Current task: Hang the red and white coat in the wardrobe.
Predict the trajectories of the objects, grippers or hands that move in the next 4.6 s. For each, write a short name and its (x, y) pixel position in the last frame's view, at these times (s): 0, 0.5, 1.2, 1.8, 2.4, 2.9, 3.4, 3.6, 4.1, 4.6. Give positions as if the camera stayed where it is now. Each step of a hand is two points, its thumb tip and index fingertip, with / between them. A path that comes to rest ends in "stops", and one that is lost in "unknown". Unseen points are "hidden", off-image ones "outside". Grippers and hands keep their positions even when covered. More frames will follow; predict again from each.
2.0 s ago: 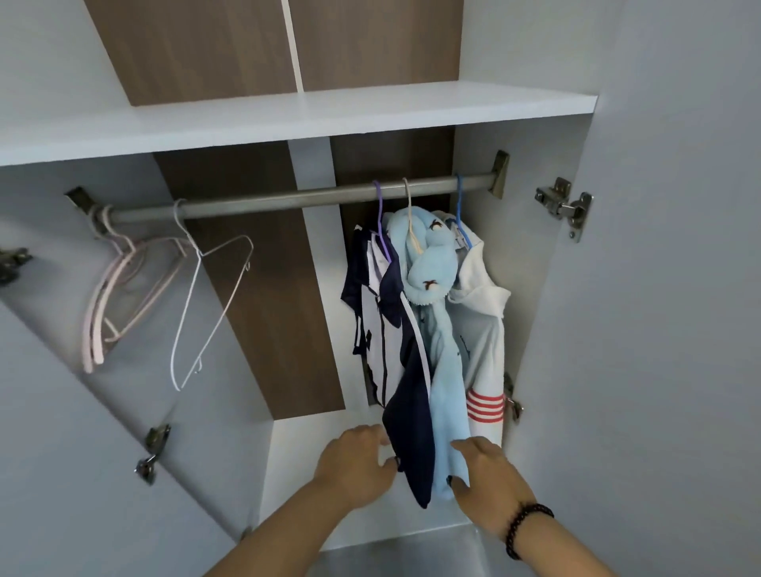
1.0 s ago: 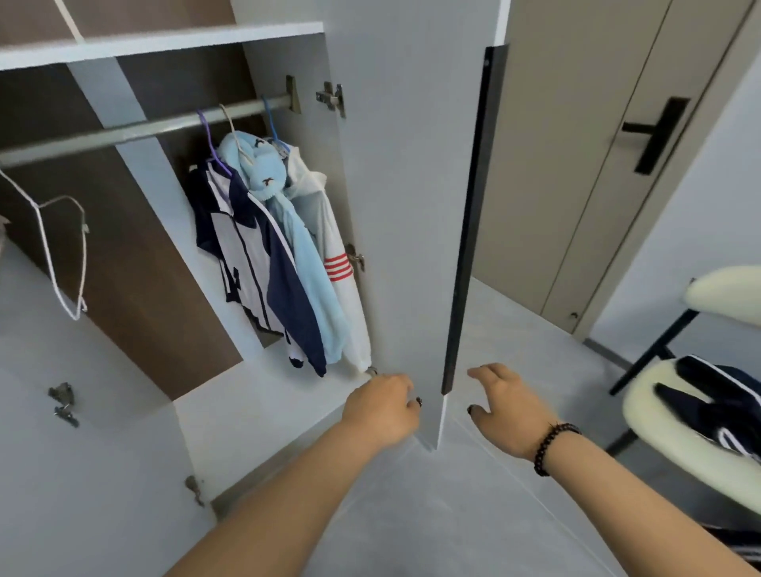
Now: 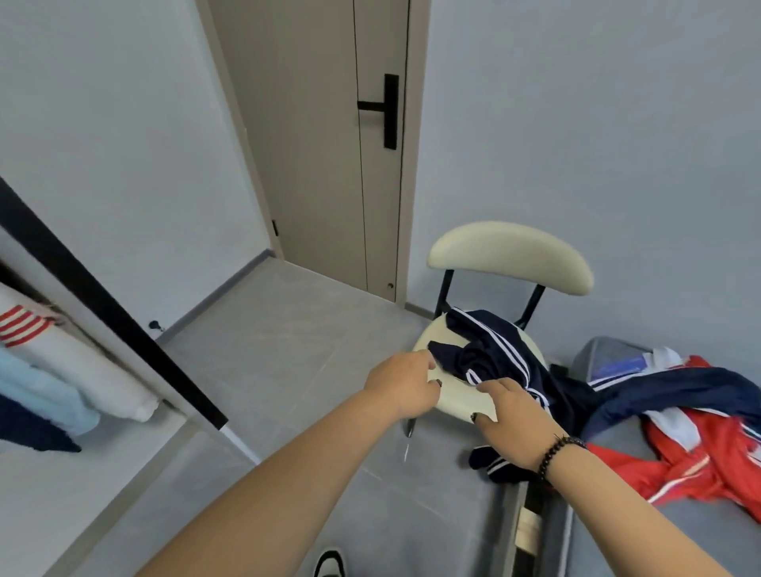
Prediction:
red and white jacket: (702, 458) (702, 458) (702, 458) (702, 458) (709, 461) (738, 421) (746, 382) (719, 347) (565, 265) (394, 290)
left hand: (434, 380)/(433, 363) (484, 335)/(485, 332) (625, 366)/(618, 364) (648, 414)/(643, 414) (648, 405)/(648, 407) (705, 415)/(689, 387) (746, 344)/(751, 334) (744, 284)/(747, 281) (589, 158)/(592, 159) (358, 242)/(364, 239)
right hand: (474, 410)/(474, 380) (531, 368)/(532, 353) (642, 402)/(639, 402) (683, 461)/(683, 470) (679, 452)/(675, 450) (743, 411)/(747, 397) outside outside (589, 267)/(591, 265) (415, 226)/(407, 230)

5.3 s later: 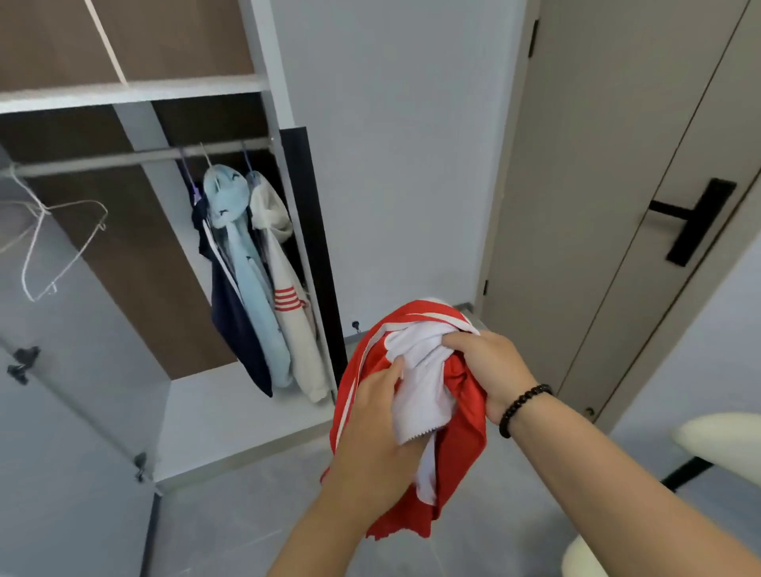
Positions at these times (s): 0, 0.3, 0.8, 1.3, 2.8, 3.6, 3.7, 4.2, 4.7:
red and white jacket: (419, 399) (474, 445) (533, 469) (427, 465) outside (110, 284) (104, 283) outside outside
left hand: (435, 414)/(406, 355) (426, 367)/(448, 375) (446, 397)/(431, 374) (413, 464)/(392, 420) outside (73, 264)/(69, 275) (69, 260)/(60, 268) outside outside
right hand: (438, 346)/(435, 342) (461, 370)/(471, 374) (528, 364)/(529, 387) (379, 376)/(387, 388) (121, 366)/(114, 354) (172, 261)/(159, 253) (164, 268)/(153, 262) (73, 242)/(65, 238) (33, 223)/(41, 224)

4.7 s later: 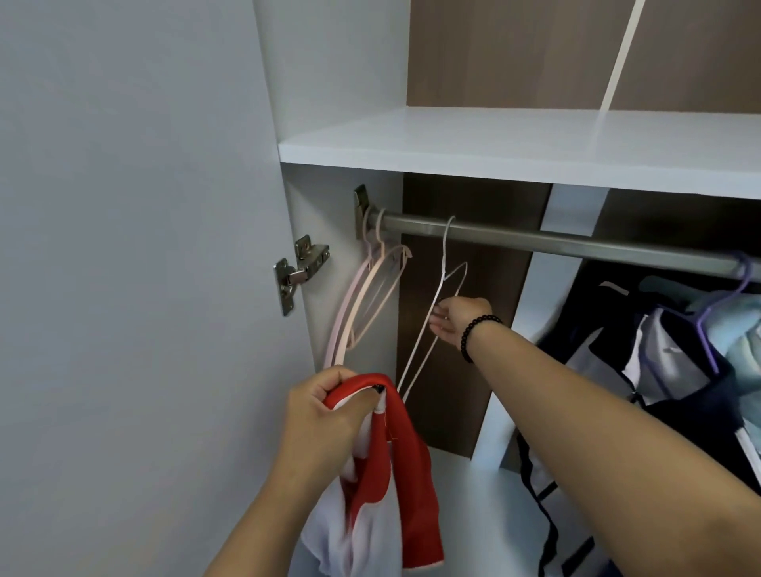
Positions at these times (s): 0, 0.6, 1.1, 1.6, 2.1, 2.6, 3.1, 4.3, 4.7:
red and white jacket: (375, 482) (376, 504) outside outside outside outside outside outside outside
white wire hanger: (435, 312) (438, 318) (540, 363) (723, 565) outside outside outside (471, 450) (483, 441)
left hand: (376, 388)/(377, 382) (362, 412)/(373, 415) (444, 456)/(453, 470) (483, 503)/(482, 522) (500, 518)/(476, 514) (542, 519)/(513, 507) (655, 568)/(636, 546) (417, 439)/(392, 442) (411, 447)/(389, 455)
right hand: (437, 310)/(438, 307) (430, 293)/(427, 289) (536, 327)/(537, 336) outside outside outside outside outside/(421, 554) (385, 525)/(385, 527)

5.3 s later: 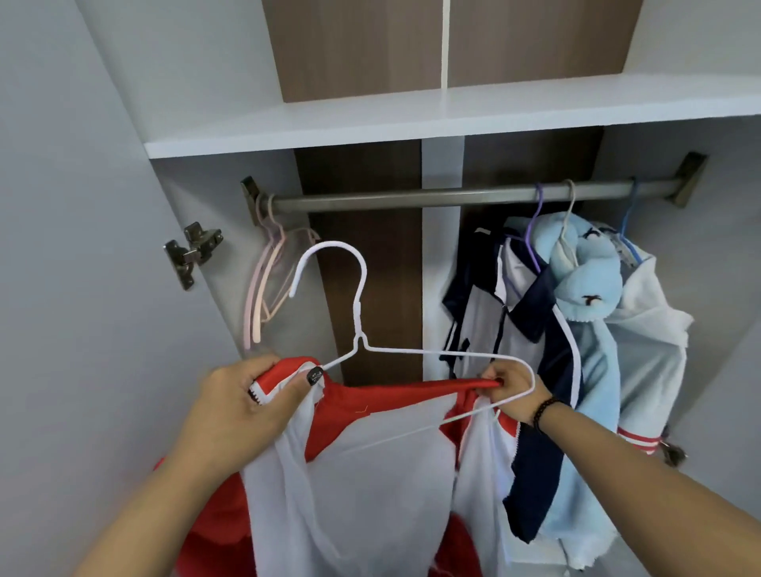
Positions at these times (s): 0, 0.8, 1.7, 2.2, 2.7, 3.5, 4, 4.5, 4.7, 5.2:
red and white jacket: (363, 476) (491, 409) (526, 367) (481, 379) (459, 354) (467, 306) (464, 299) (468, 324) (471, 325) (482, 331)
white wire hanger: (371, 375) (468, 332) (494, 284) (452, 305) (462, 289) (484, 230) (483, 230) (475, 244) stops
left hand: (314, 369)/(295, 390) (433, 354)/(425, 373) (468, 304)/(466, 329) (434, 327)/(420, 348) (444, 288)/(432, 302) (453, 262)/(438, 234) (438, 277)/(416, 234) (438, 309)/(421, 267) (447, 325)/(429, 292) (481, 331)/(460, 301)
right hand: (484, 395)/(488, 397) (517, 295)/(547, 303) (542, 284)/(550, 278) (519, 301)/(505, 282) (491, 303)/(483, 310) (492, 244)/(494, 249) (489, 243)/(489, 248) (484, 261)/(488, 265) (488, 268)/(496, 267) (497, 285)/(492, 270)

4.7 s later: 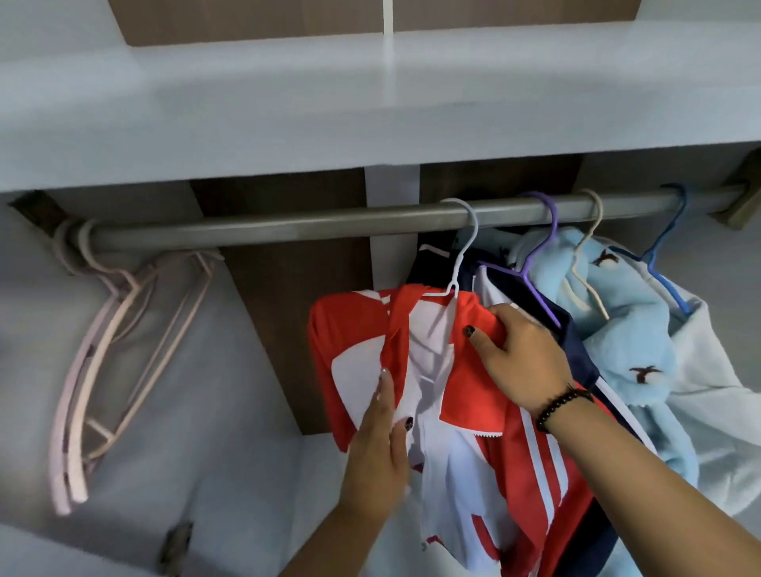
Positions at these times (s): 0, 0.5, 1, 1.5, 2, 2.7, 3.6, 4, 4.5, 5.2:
red and white jacket: (449, 422) (463, 416) (492, 437) (505, 464) (465, 542) (414, 522) outside outside outside outside
left hand: (413, 419)/(383, 369) (460, 409)/(428, 358) (433, 400)/(436, 400) (431, 420)/(443, 430) (397, 487)/(413, 483) outside outside outside outside outside
right hand: (470, 325)/(480, 319) (484, 351)/(474, 325) (509, 357)/(492, 321) (507, 575)/(485, 531) (388, 551)/outside outside outside outside outside outside

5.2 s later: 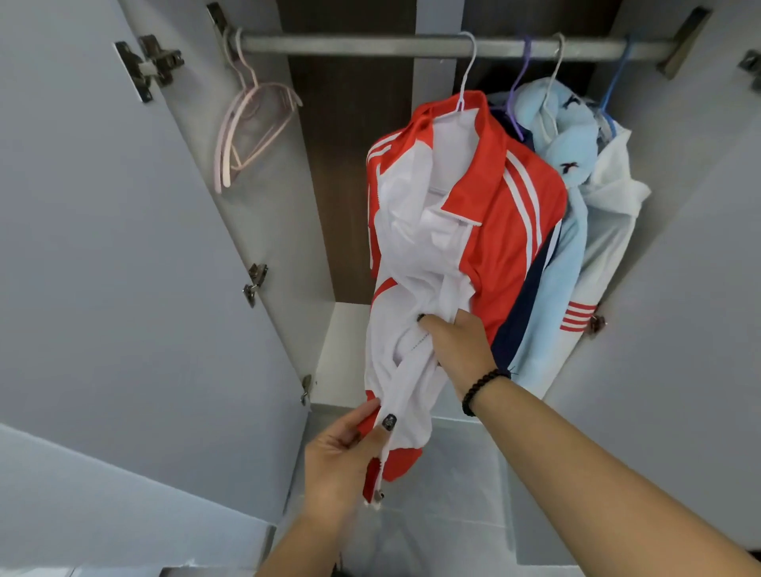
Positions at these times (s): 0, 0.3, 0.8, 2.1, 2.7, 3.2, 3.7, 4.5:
red and white jacket: (442, 268) (430, 276) (360, 298) (348, 300) (346, 296) (331, 284) (323, 279) (332, 291)
left hand: (393, 428)/(383, 403) (390, 415)/(386, 398) (308, 441)/(312, 415) (267, 454)/(288, 442) (305, 463)/(292, 450) (285, 443)/(264, 438) (289, 427)/(250, 432) (298, 451)/(270, 453)
right hand: (423, 318)/(418, 327) (459, 385)/(447, 418) (299, 469)/(293, 465) (333, 534)/(335, 520) (312, 511)/(342, 522) (295, 484)/(318, 464) (289, 479)/(307, 489) (301, 491)/(327, 489)

